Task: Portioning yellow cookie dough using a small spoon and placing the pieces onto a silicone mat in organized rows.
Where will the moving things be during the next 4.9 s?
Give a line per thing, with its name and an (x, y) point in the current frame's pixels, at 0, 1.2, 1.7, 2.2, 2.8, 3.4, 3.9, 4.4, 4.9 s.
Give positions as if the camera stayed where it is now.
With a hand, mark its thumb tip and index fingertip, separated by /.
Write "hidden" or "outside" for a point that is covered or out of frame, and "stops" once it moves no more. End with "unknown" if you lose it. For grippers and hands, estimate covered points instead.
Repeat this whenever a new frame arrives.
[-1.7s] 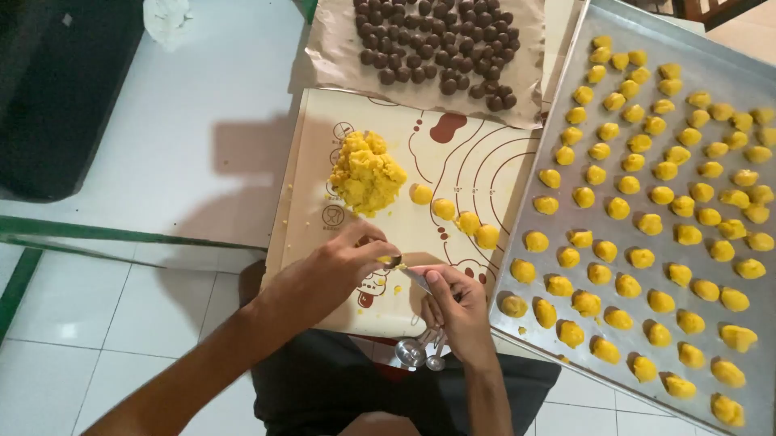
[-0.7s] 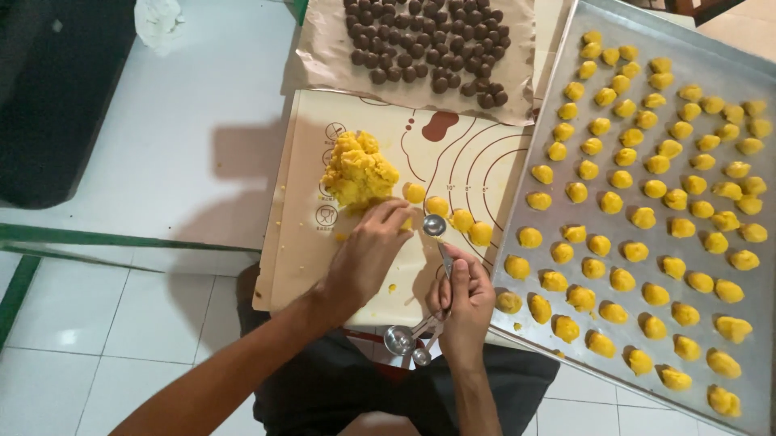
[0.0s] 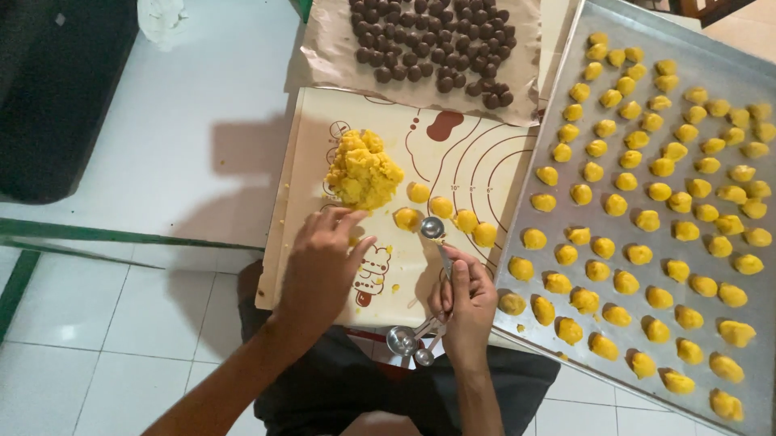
left hand: (369, 239)/(362, 210) (352, 195)/(328, 153) (347, 201)/(342, 185) (385, 248)/(378, 213) (357, 210)/(331, 171) (340, 216)/(337, 191) (373, 241)/(372, 216) (356, 243)/(358, 208) (356, 234)/(360, 214)
right hand: (459, 263)/(442, 252) (450, 263)/(433, 254) (451, 262)/(434, 253) (449, 262)/(432, 253) (443, 264)/(425, 256) stops

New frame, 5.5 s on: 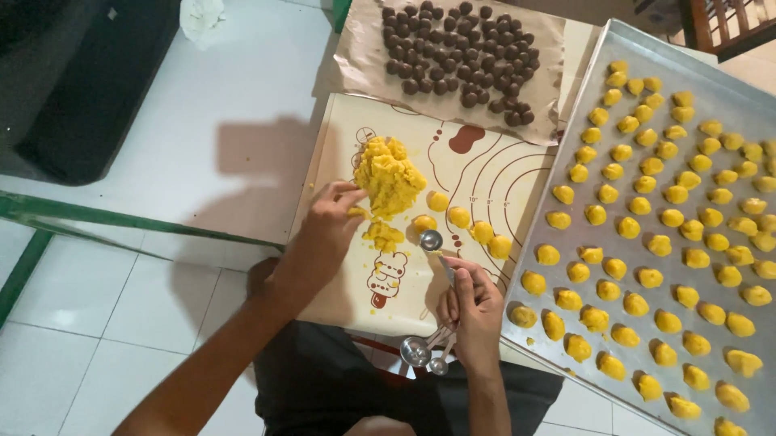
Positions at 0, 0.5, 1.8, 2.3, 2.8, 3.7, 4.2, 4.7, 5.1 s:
yellow dough ball: (384, 235) (387, 236) (420, 251) (427, 254) (416, 254) (416, 250) (430, 242) (426, 249) (424, 251)
left hand: (364, 217)/(368, 189) (394, 255)/(399, 228) (415, 271)/(417, 228) (416, 281)/(428, 242) (409, 263)/(416, 239) (403, 242)/(397, 227) (396, 257)/(404, 234) (417, 263)/(431, 228) (426, 271)/(436, 253)
right hand: (460, 272)/(441, 262) (459, 271)/(440, 264) (450, 276)/(431, 271) (452, 277)/(432, 271) (452, 281)/(428, 273) (450, 277)/(430, 270) (461, 274)/(442, 266) (453, 275)/(435, 270) (449, 277)/(431, 272)

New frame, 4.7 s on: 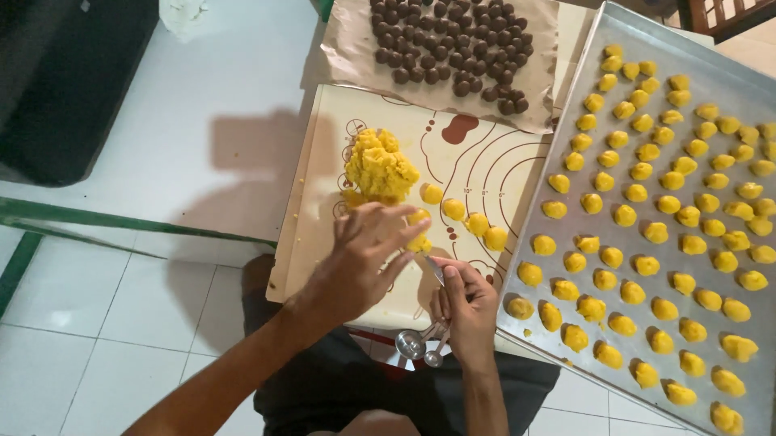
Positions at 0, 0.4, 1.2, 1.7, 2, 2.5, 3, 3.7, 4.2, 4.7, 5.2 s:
yellow dough ball: (420, 243) (418, 245) (416, 247) (405, 253) (413, 254) (404, 258) (411, 254) (410, 255) (405, 249) stops
left hand: (411, 257)/(425, 222) (421, 265)/(430, 247) (409, 276)/(411, 229) (422, 256)/(424, 243) (412, 258)/(433, 235) (408, 269)/(422, 244) (403, 286)/(412, 234) (413, 267)/(420, 244) (409, 264)/(419, 231) stops

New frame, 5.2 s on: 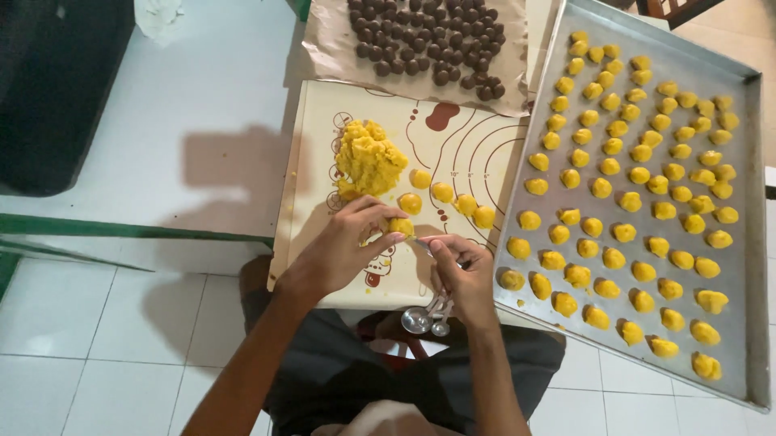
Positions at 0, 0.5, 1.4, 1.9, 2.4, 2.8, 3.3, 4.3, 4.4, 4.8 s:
metal measuring spoon set: (427, 247) (425, 249) (425, 247) (431, 245) (432, 246) (431, 246) (424, 253) (425, 251) (425, 249) (449, 235)
yellow dough ball: (400, 226) (403, 231) (400, 225) (404, 222) (410, 224) (408, 224) (397, 233) (404, 229) (402, 225) (387, 204)
left hand: (399, 241)/(405, 215) (399, 241)/(420, 215) (401, 239)/(415, 203) (402, 241)/(409, 189) (412, 252)/(415, 197) (412, 241)/(422, 201) (402, 251)/(413, 236) (398, 233)/(403, 223) (397, 231)/(404, 218) (403, 220)/(401, 199)
right hand: (435, 242)/(421, 241) (432, 244)/(421, 241) (432, 241)/(417, 244) (438, 239)/(420, 240) (438, 239)/(422, 241) (438, 240)/(422, 241) (431, 247)/(414, 249) (432, 242)/(416, 244) (433, 241)/(418, 240) (462, 234)/(446, 225)

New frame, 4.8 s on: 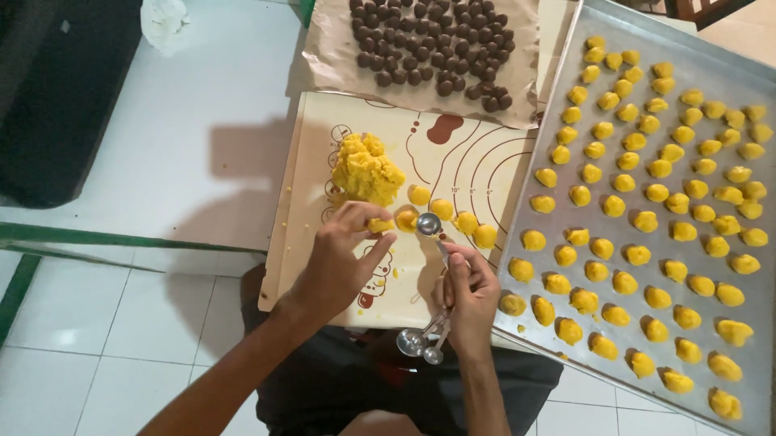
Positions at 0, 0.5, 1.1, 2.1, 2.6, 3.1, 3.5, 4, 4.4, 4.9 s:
metal measuring spoon set: (446, 256) (472, 267) (471, 277) (419, 271) stops
yellow dough ball: (380, 224) (431, 242) (430, 233) stops
yellow dough piece: hidden hidden hidden (352, 226) (359, 232) (368, 240) (407, 255) (401, 253) (396, 255) (394, 249)
left hand: (396, 241)/(394, 220) (435, 251)/(443, 239) (431, 248)/(431, 222) (370, 228)/(345, 195) (370, 269)/(357, 213) (375, 251)/(380, 226) (391, 270)/(410, 235) (394, 281)/(400, 224) (395, 281)/(405, 229) (373, 217)/(346, 193)
right hand: (460, 255)/(443, 244) (483, 275)/(470, 263) (481, 283)/(468, 271) (427, 269)/(411, 267) stops

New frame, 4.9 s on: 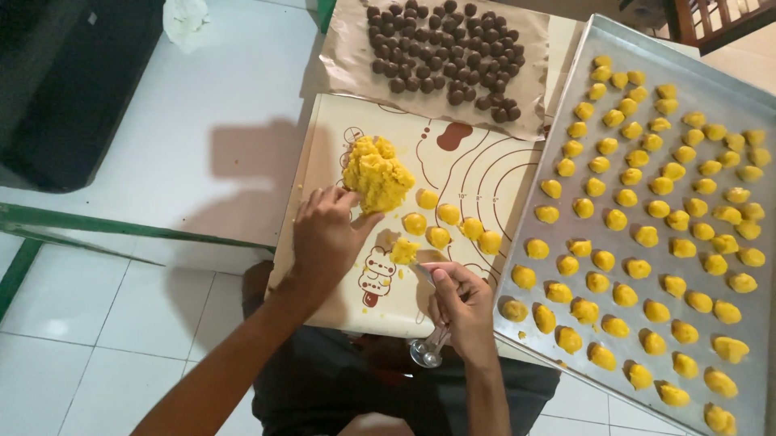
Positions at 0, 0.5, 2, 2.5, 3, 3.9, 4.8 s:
yellow dough piece: (404, 251) (403, 251) (406, 252) (409, 256) (398, 254) (398, 254) (394, 264)
left hand: (383, 219)/(358, 194) (347, 210)/(353, 192) (390, 276)/(403, 235) (407, 282)/(418, 231) (406, 273)/(414, 239) (409, 297)/(416, 240) (400, 283)/(404, 263)

